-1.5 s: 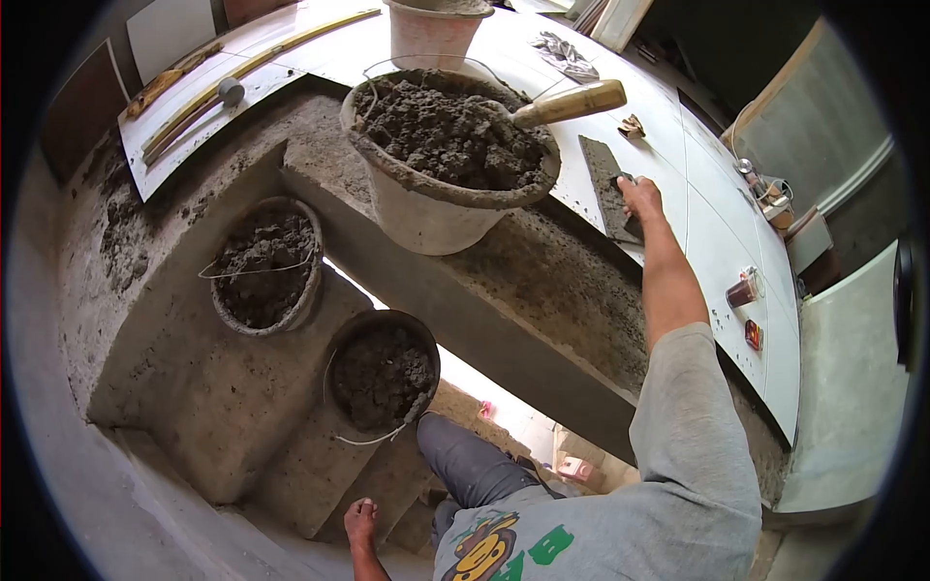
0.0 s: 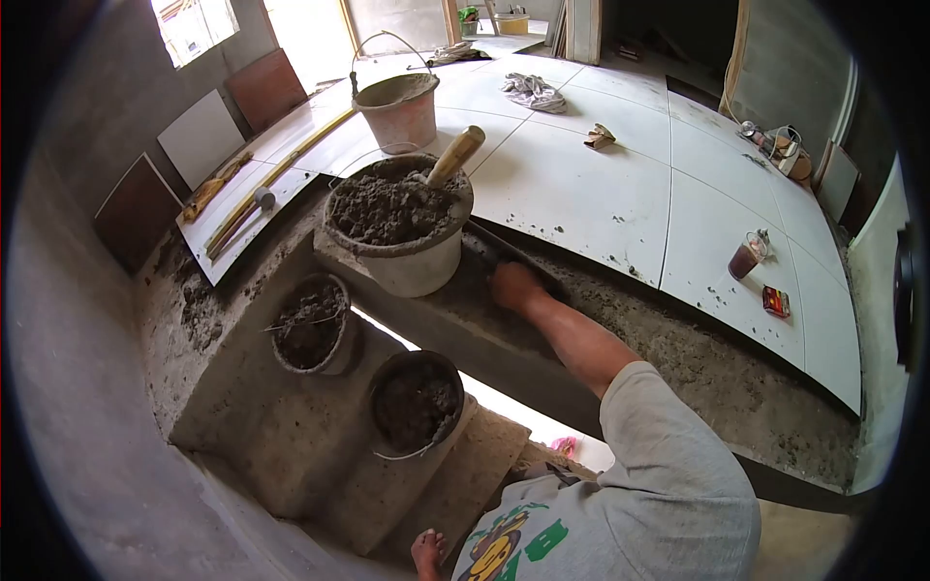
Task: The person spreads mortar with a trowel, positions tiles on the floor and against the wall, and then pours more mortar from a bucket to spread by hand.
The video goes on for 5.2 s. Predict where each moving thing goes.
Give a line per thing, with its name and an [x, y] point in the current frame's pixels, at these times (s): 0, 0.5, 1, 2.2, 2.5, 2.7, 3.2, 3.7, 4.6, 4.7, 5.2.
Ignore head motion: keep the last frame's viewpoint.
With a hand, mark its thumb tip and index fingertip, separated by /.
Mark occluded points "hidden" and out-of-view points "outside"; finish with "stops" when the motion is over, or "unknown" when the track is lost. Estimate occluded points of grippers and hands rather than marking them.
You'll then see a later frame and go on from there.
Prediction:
rectangular plastering trowel: [509, 261] [576, 272] [612, 296] [543, 253] [626, 290] [670, 325] [604, 270] [618, 297] [692, 335] [708, 350] [735, 408]
left hand: [430, 531]/[433, 531] [437, 511]/[441, 511] [429, 528]/[432, 529] [435, 528]/[440, 530] [452, 509]/[455, 509] [428, 505]/[431, 505] [445, 518]/[450, 520] [431, 511]/[435, 513] [434, 502]/[436, 504] [432, 501]/[434, 503] [436, 513]/[436, 516]
right hand: [491, 282]/[500, 279] [557, 296]/[574, 288] [599, 328]/[619, 322] [525, 275]/[546, 270] [617, 319]/[637, 314] [659, 351]/[678, 348] [595, 302]/[615, 295] [607, 331]/[627, 326] [676, 364]/[695, 362] [693, 377]/[711, 374] [750, 407]/[759, 405]

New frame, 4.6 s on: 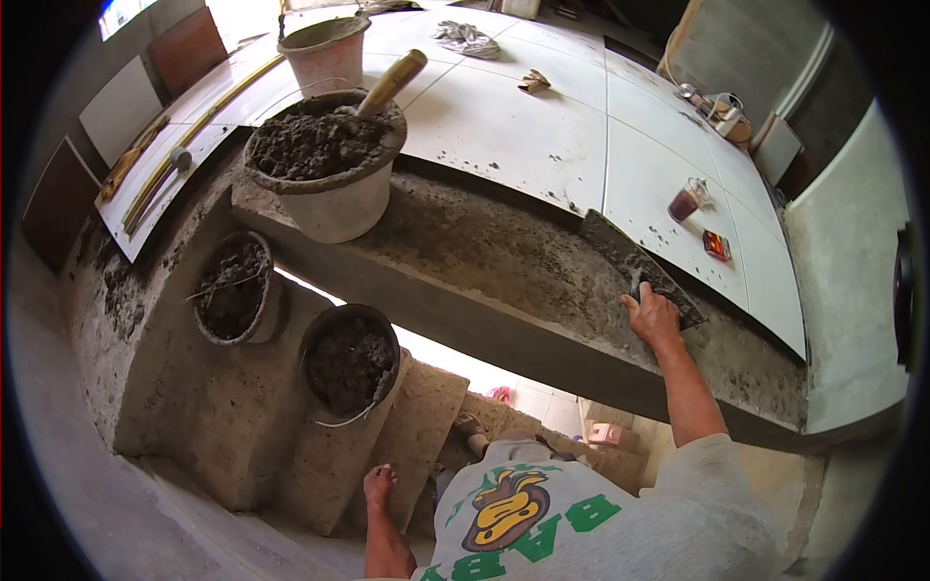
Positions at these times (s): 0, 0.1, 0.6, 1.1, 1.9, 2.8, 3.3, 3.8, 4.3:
rectangular plastering trowel: [641, 270] [658, 285] [689, 343] [693, 341] [754, 343] [697, 277] [623, 231] [630, 260] [502, 205]
left hand: [387, 467]/[390, 469] [385, 466]/[387, 468] [392, 479]/[392, 482] [382, 482]/[383, 487] [432, 410]/[426, 417] [422, 406]/[421, 411] [369, 469]/[371, 477] [373, 491]/[375, 494] [379, 502]/[379, 504]
right hand: [627, 299]/[645, 297] [645, 312]/[663, 310] [705, 342]/[712, 340] [702, 355]/[717, 350] [760, 349]/[756, 348] [693, 281]/[694, 283] [615, 239]/[616, 238] [629, 257]/[610, 272] [489, 231]/[505, 229]

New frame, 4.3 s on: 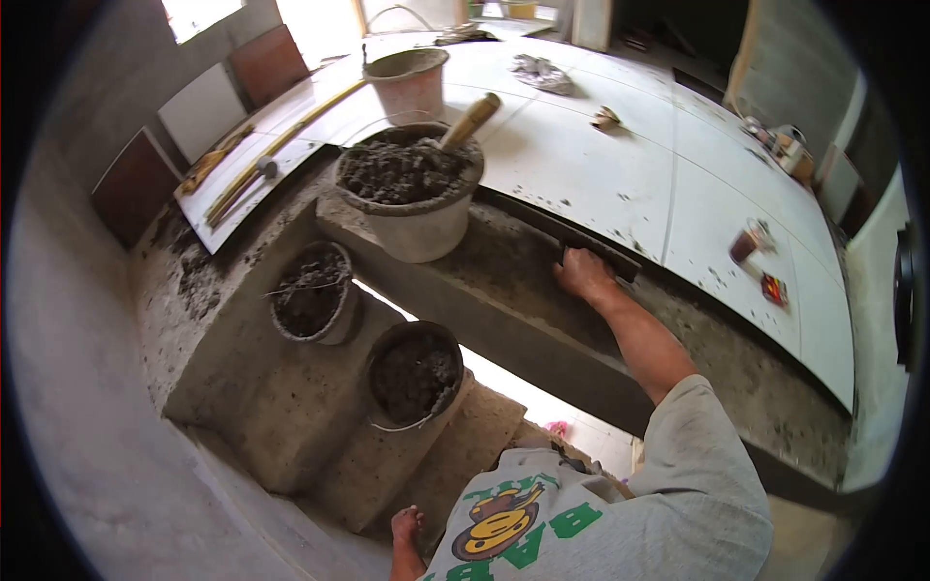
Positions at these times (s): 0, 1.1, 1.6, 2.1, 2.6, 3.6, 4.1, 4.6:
rectangular plastering trowel: [570, 241] [581, 251] [568, 267] [572, 291] [537, 291] [616, 288] [589, 274] [527, 256]
left hand: [416, 508]/[416, 510] [411, 488]/[414, 498] [377, 498]/[386, 506] [308, 506]/[319, 509] [318, 481]/[327, 486] [314, 400]/[320, 409] [288, 417]/[296, 425] [247, 416]/[257, 418]
right hand: [556, 265]/[571, 264] [587, 279]/[606, 278] [563, 294]/[582, 287] [573, 319]/[607, 326] [490, 331]/[525, 333] [583, 301]/[604, 308] [587, 288]/[601, 276] [495, 297]/[518, 292]

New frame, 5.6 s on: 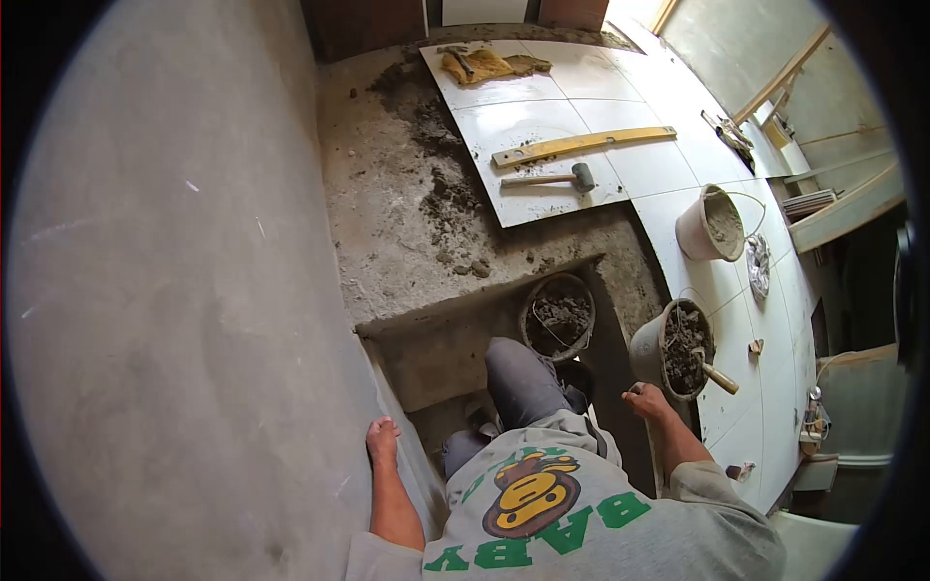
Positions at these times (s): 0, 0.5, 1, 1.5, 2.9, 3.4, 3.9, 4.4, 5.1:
left hand: [387, 420]/[389, 420] [416, 385]/[418, 388] [413, 216]/[417, 232] [388, 111]/[392, 125] outside outside outside outside outside
right hand: [626, 396]/[630, 397] [605, 336]/[612, 340] [657, 219]/[660, 231] [535, 175]/[546, 186] outside outside outside outside outside

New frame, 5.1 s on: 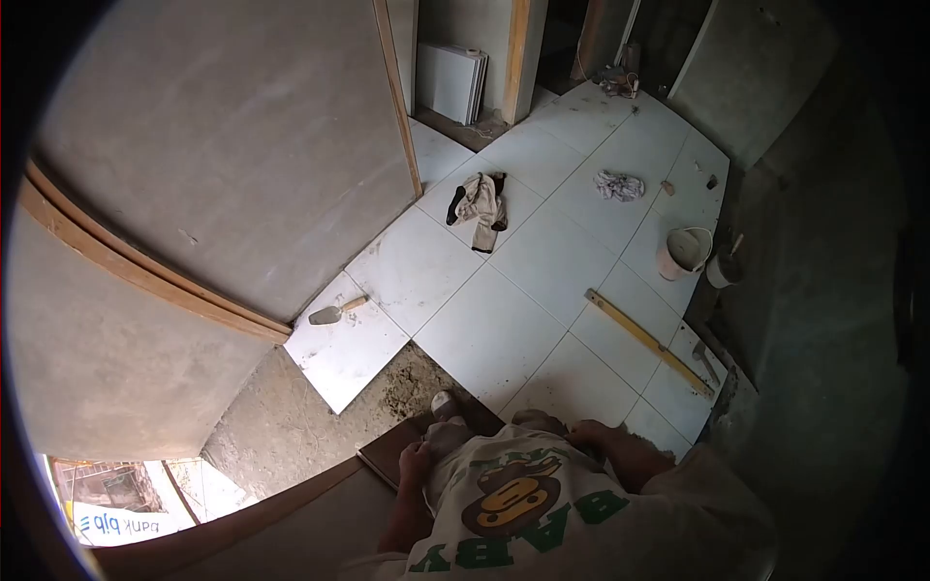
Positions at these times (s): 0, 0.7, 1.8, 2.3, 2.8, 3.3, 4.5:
left hand: [429, 446]/[424, 448] [415, 307]/[417, 315] [467, 133]/[461, 141] [521, 72]/[519, 77] [553, 48]/[552, 53] [568, 34]/[563, 37] [522, 22]/[522, 23]
right hand: [565, 441]/[573, 435] [534, 331]/[537, 342] [575, 183]/[580, 193] [584, 108]/[587, 119] [625, 80]/[629, 86] [603, 43]/[603, 47] [570, 20]/[569, 20]

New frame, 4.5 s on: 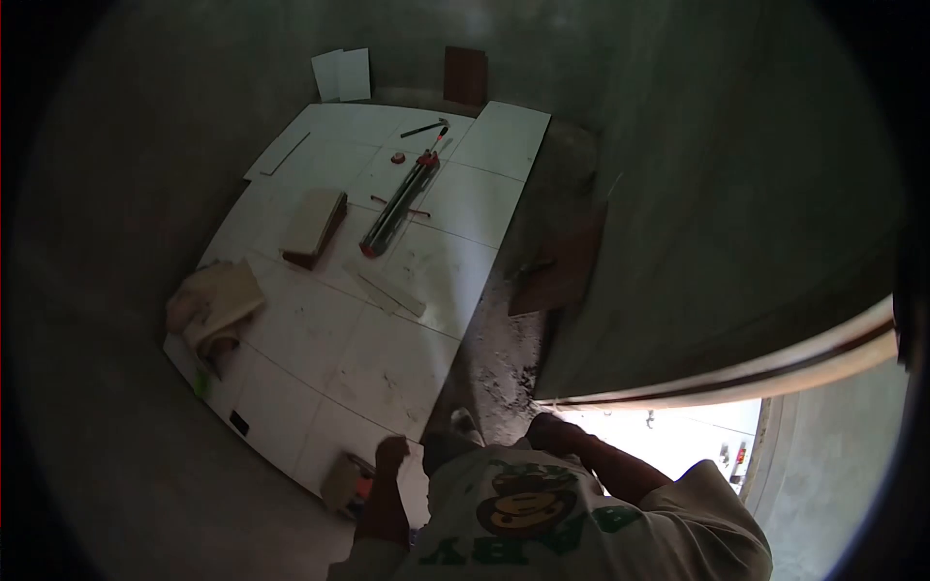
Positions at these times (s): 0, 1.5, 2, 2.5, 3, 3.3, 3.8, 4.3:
left hand: [403, 444]/[405, 442] [431, 206]/[434, 214] [410, 189]/[408, 188] [428, 152]/[426, 154] [489, 114]/[487, 114] [518, 87]/[516, 92] [506, 62]/[504, 67] [508, 58]/[506, 64]
right hand: [543, 446]/[540, 442] [546, 285]/[551, 293] [508, 134]/[514, 144] [545, 174]/[550, 185] [584, 113]/[587, 122] [590, 108]/[598, 117] [561, 88]/[565, 96] [553, 63]/[552, 68]

